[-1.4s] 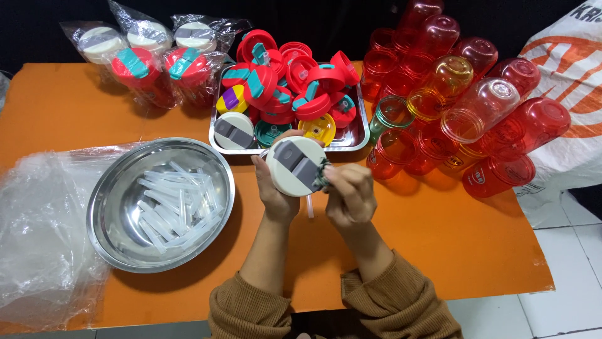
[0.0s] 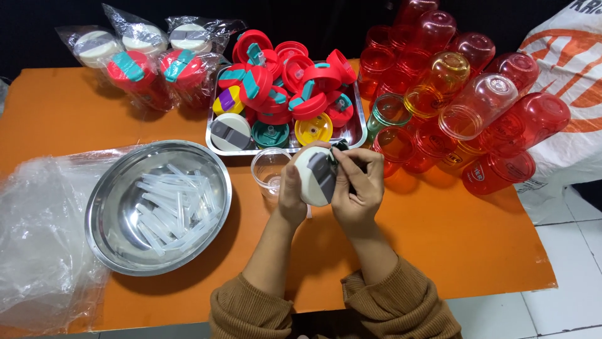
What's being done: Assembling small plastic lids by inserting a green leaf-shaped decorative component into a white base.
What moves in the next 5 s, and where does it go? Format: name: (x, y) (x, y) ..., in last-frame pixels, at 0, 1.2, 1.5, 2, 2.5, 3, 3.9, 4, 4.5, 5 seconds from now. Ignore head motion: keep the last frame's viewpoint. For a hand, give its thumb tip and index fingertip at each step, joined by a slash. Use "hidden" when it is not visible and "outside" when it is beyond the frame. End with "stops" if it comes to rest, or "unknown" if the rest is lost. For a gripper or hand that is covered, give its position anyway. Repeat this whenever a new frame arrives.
white lid with gray flap: (315, 175) (287, 166) (289, 167) (315, 178) (292, 155) (297, 154) (306, 153) (305, 152) (302, 152) (302, 160)
dark green patterned cloth: (338, 153) (304, 177) (318, 172) (330, 157) (323, 169) (329, 171) (323, 178) (322, 176) (324, 173) (323, 180)
left hand: (287, 169)/(329, 149) (242, 161)/(282, 134) (247, 156)/(295, 135) (289, 158)/(326, 150) (244, 153)/(273, 133) (250, 159)/(304, 133) (297, 179)/(296, 129) (312, 185)/(295, 127) (310, 176)/(286, 126) (271, 161)/(307, 134)
right hand: (343, 160)/(333, 150) (311, 188)/(291, 189) (321, 182)/(308, 174) (338, 166)/(326, 151) (327, 177)/(319, 170) (332, 170)/(327, 160) (323, 184)/(312, 186) (324, 180)/(316, 180) (324, 180)/(314, 181) (328, 189)/(313, 190)

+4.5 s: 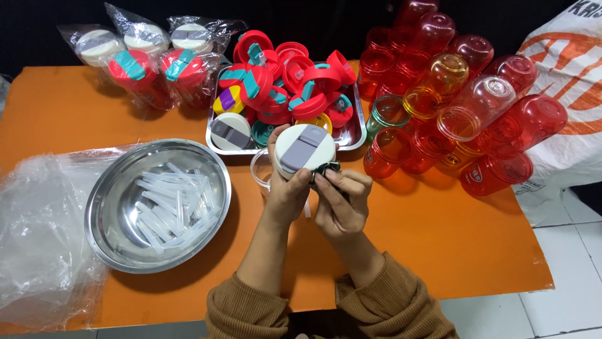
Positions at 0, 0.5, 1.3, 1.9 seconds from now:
left hand: (312, 174)/(289, 124) (273, 159)/(309, 132) (272, 165)/(312, 140) (262, 156)/(314, 143)

